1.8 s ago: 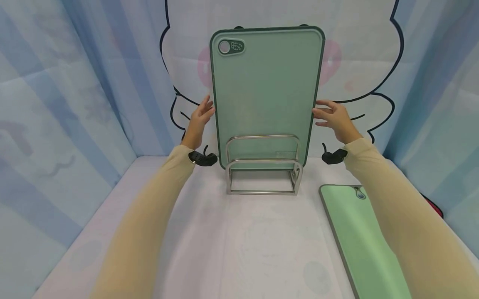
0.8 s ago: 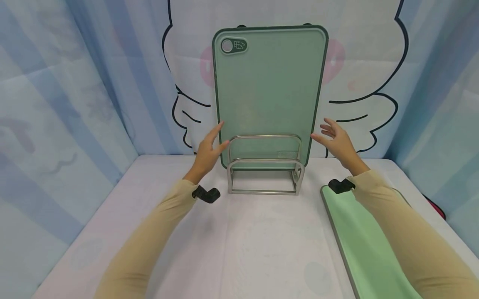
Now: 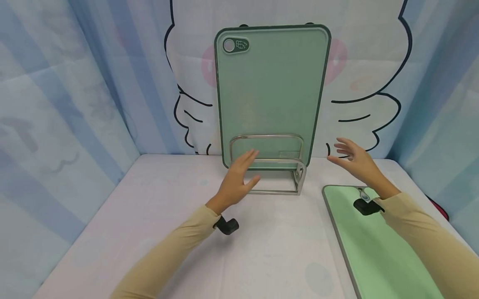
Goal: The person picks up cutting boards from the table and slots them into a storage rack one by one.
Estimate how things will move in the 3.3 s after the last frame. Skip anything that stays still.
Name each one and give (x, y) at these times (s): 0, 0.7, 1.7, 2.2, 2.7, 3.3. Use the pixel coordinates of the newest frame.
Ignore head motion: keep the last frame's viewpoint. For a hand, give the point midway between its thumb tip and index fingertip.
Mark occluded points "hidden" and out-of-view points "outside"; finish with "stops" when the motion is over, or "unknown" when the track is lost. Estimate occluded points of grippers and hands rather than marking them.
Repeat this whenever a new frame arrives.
left hand: (260, 163) (285, 177) (320, 197) (330, 203) (333, 206) (332, 210)
right hand: (332, 147) (360, 160) (386, 177) (396, 187) (406, 195) (414, 203)

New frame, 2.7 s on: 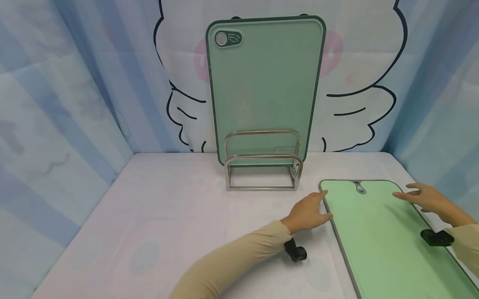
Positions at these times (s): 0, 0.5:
right hand: (401, 188) (409, 196)

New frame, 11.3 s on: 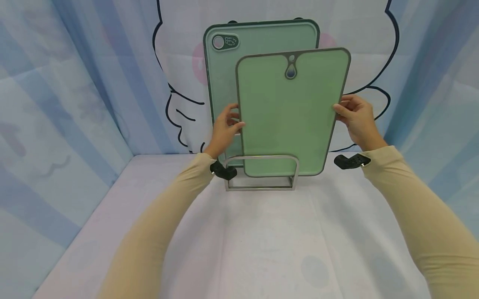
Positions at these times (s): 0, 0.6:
light green cutting board with gray rim: (289, 115) (278, 115)
left hand: (245, 114) (234, 114)
right hand: (334, 103) (321, 103)

